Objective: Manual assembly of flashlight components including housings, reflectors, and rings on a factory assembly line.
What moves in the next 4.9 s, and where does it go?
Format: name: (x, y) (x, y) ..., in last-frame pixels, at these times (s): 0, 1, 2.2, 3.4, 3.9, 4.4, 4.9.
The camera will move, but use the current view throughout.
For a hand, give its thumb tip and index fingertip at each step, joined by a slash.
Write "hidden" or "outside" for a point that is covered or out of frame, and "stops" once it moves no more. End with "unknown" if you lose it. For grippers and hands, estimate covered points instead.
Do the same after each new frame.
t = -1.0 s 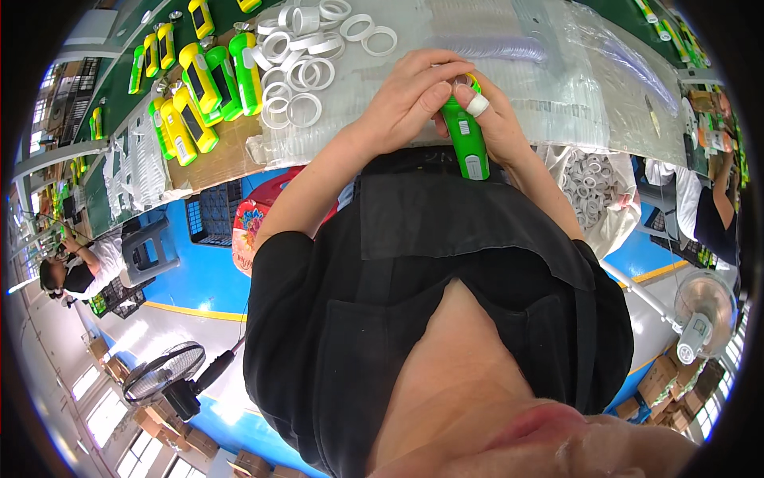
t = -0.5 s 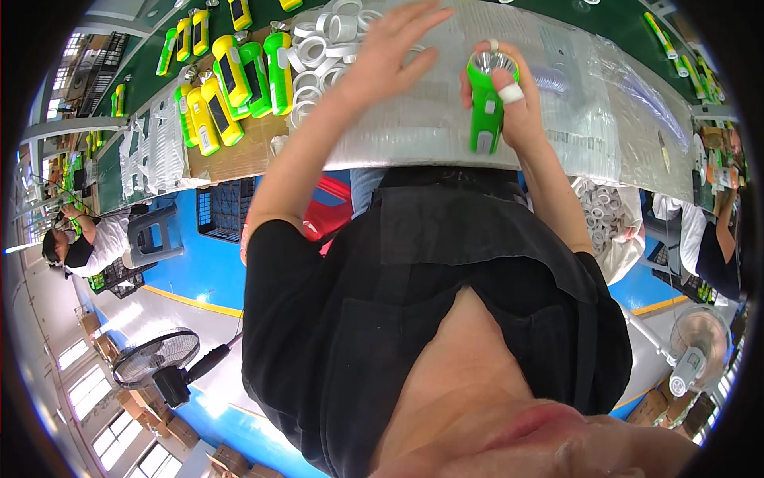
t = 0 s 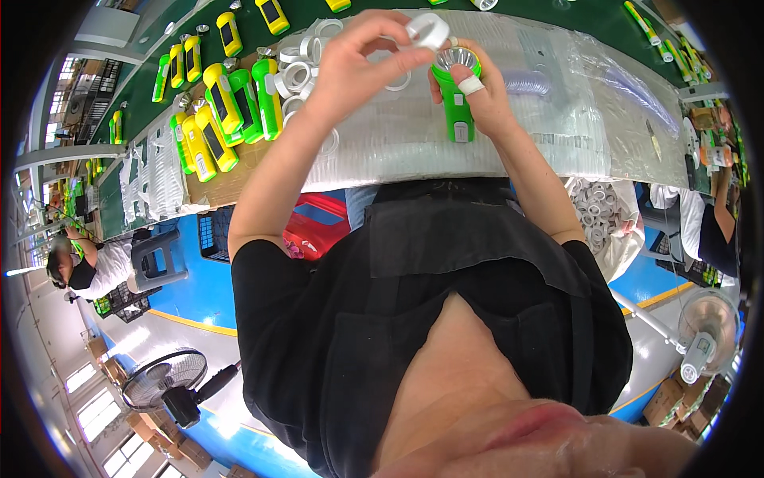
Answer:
green and yellow flashlight: (457, 98) (479, 108) stops
white plastic ring: (427, 31) (496, 71) (500, 66) (504, 69) (509, 79) (502, 76) (503, 78)
left hand: (416, 54)/(408, 36) (497, 103)/(484, 67) (504, 99)/(492, 66) (510, 95)/(497, 63) (510, 109)/(500, 76) (509, 104)/(497, 72) (509, 94)/(495, 62)
right hand: (450, 63)/(438, 46) (514, 88)/(504, 58) (496, 79)/(511, 57) (505, 88)/(522, 59) (517, 100)/(525, 65) (505, 98)/(527, 67) (486, 69)/(526, 58)

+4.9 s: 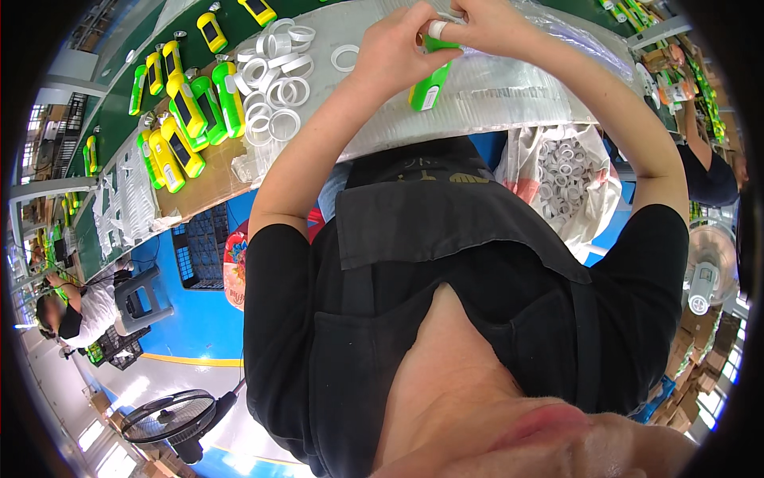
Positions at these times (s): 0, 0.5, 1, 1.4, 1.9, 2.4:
green and yellow flashlight: (433, 71) (433, 71) (425, 69) (427, 79) (427, 53) outside
white plastic ring: (445, 30) (446, 29) (426, 30) (414, 21) (401, 14) outside
left hand: (455, 49)/(436, 21) (460, 53)/(441, 21) (450, 46)/(421, 22) (417, 6)/(422, 3) (409, 1)/outside outside
right hand: (430, 30)/(466, 18) (452, 50)/(456, 23) (399, 84)/(412, 60) (428, 95)/(408, 93) (429, 48)/(418, 78) outside

